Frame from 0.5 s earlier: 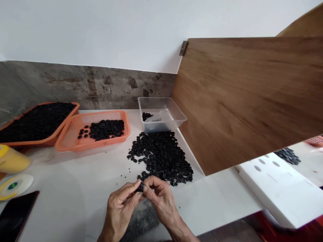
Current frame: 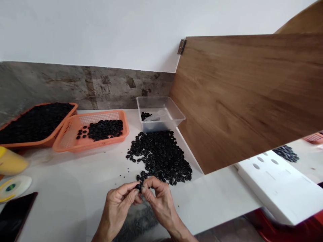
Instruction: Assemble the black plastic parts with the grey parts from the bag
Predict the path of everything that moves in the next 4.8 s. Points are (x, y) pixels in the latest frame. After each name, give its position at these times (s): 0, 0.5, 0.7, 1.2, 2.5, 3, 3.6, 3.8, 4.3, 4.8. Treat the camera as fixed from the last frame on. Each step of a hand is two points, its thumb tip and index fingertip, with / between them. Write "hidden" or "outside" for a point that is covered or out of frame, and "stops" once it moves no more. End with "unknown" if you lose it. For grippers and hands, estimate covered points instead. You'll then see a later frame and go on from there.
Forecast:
black oval plastic part: (139, 188) (144, 186) (144, 186) (144, 188) (147, 194) (149, 197) (150, 191) (146, 191) (146, 201) (143, 198)
left hand: (138, 189)/(140, 184) (145, 186)/(147, 185) (144, 184)/(146, 184) (143, 186)/(146, 185) (147, 191)/(153, 196) (151, 193)/(153, 209) (150, 188)/(156, 200) (145, 189)/(151, 186) (144, 204)/(149, 193) (142, 198)/(144, 188)
right hand: (142, 186)/(144, 195) (146, 185)/(147, 192) (147, 186)/(146, 188) (147, 186)/(147, 194) (150, 195)/(151, 191) (151, 198)/(152, 197) (153, 192)/(153, 190) (153, 191)/(149, 190) (152, 198)/(148, 197) (143, 194)/(143, 199)

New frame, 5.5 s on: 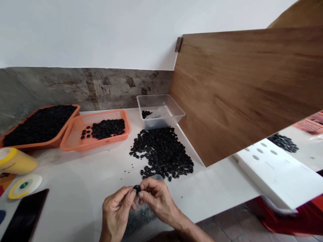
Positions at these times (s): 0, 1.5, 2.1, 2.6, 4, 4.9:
black oval plastic part: (137, 189) (149, 190) (150, 195) (150, 195) (151, 196) (155, 196)
left hand: (135, 190)/(138, 190) (145, 193)/(147, 184) (146, 198)/(147, 207) (149, 194)/(147, 209) (147, 194)/(149, 206) (149, 203)/(156, 196)
right hand: (138, 194)/(140, 193) (154, 191)/(149, 203) (153, 204)/(144, 196) (153, 206)/(145, 194) (163, 195)/(150, 194) (157, 193)/(156, 200)

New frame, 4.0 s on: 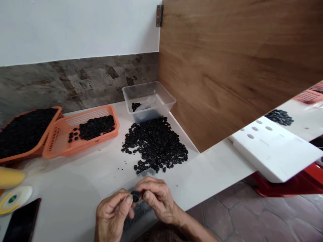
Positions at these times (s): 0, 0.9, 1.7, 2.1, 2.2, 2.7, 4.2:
black oval plastic part: (135, 196) (140, 195) (142, 196) (151, 189) (157, 187) (196, 186) (180, 194)
left hand: (131, 195)/(135, 206) (135, 202)/(141, 195) (139, 195)/(142, 206) (151, 189)/(148, 183) (157, 186)/(151, 180) (209, 196)/(192, 183) (177, 192)/(182, 189)
right hand: (145, 195)/(133, 195) (141, 193)/(143, 198) (148, 193)/(146, 196) (157, 189)/(154, 186) (164, 191)/(160, 186) (201, 190)/(195, 191) (181, 197)/(181, 198)

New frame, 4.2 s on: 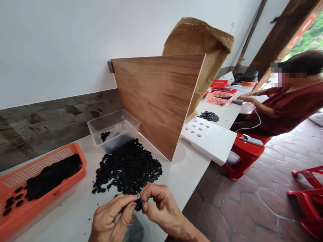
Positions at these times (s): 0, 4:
right hand: (141, 205)/(143, 208) (136, 202)/(134, 196)

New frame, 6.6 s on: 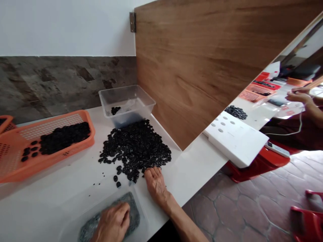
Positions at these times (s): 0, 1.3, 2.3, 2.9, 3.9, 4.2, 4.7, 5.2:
right hand: (147, 173)/(145, 178) (155, 173)/(153, 174) (153, 166)/(148, 169) (146, 170)/(142, 173) (121, 200)/(122, 198) (120, 202)/(122, 198) (124, 196)/(123, 197) (119, 198)/(115, 202)

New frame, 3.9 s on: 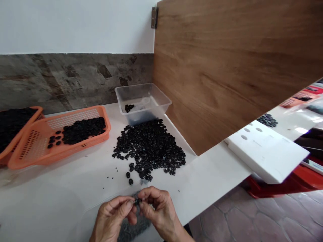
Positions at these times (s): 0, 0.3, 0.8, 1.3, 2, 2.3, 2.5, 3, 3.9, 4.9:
black oval plastic part: (137, 201) (136, 203) (143, 198) (135, 201) (132, 205) (132, 208) (132, 208) (132, 203) (138, 200) (145, 199)
tiny grey part: (134, 201) (133, 204) (133, 199) (132, 200) (129, 205) hidden hidden hidden hidden hidden
left hand: (133, 199)/(135, 201) (134, 202)/(135, 203) (132, 197)/(134, 200) (132, 197)/(134, 203) (129, 202)/(131, 209) (129, 205)/(132, 210) (130, 204)/(132, 211) (127, 200)/(131, 203) (133, 198)/(136, 200) (130, 164)/(131, 165)
right hand: (138, 202)/(138, 200) (137, 205)/(138, 200) (142, 199)/(140, 200) (136, 200)/(131, 203) (131, 206)/(128, 209) (131, 208)/(127, 211) (130, 208)/(126, 213) (132, 202)/(129, 205) (139, 200)/(136, 201) (146, 198)/(143, 200)

